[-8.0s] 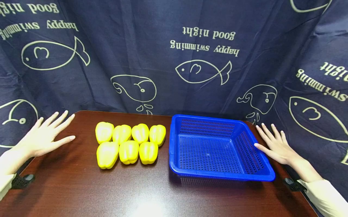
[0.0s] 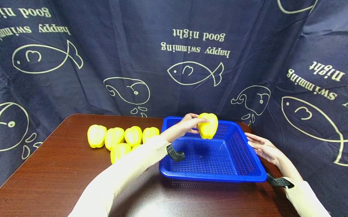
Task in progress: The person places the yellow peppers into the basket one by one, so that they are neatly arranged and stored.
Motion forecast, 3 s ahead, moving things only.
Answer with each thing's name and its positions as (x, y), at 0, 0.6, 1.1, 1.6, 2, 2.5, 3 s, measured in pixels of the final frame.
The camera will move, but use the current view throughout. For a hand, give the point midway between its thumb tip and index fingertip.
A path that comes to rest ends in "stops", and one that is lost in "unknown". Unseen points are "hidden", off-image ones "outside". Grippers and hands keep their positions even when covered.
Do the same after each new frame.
yellow bell pepper: (208, 125) (217, 135) (217, 140) (219, 141) (220, 143) (222, 143) (225, 145)
left hand: (205, 120) (215, 130) (216, 135) (218, 137) (218, 140) stops

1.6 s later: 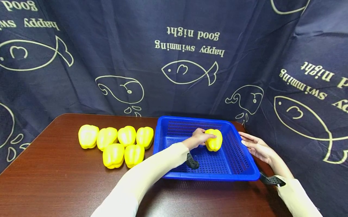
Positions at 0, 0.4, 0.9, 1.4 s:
yellow bell pepper: (213, 140) (215, 142) (216, 142) (219, 144)

